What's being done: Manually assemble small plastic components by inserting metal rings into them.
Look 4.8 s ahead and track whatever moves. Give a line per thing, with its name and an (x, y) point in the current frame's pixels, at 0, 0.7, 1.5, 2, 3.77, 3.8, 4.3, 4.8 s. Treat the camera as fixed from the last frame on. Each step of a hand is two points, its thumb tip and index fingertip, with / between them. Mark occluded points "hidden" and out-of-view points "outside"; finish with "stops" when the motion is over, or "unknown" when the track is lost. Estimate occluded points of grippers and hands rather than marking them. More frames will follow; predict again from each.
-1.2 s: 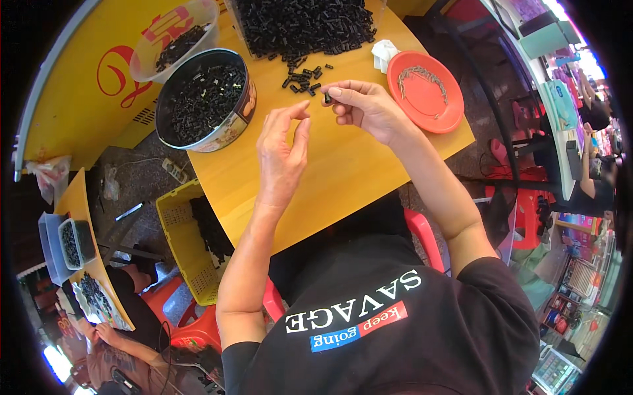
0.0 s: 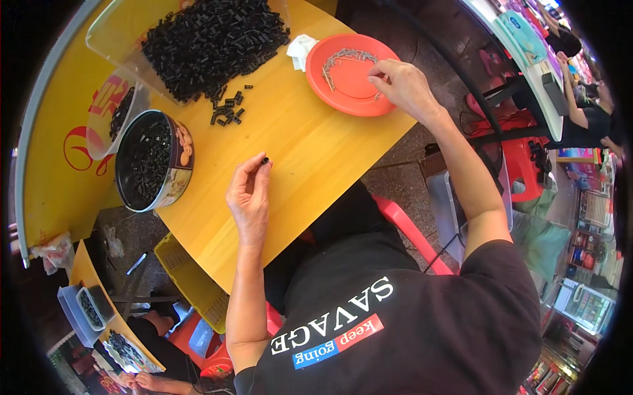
right hand: (374, 76)/(374, 70) (379, 94)/(380, 89) (375, 62)/(373, 55) (350, 70)/(346, 63) (264, 126)/(253, 118) (263, 113)/(252, 105) (257, 86)/(255, 81) (261, 149)/(254, 144)

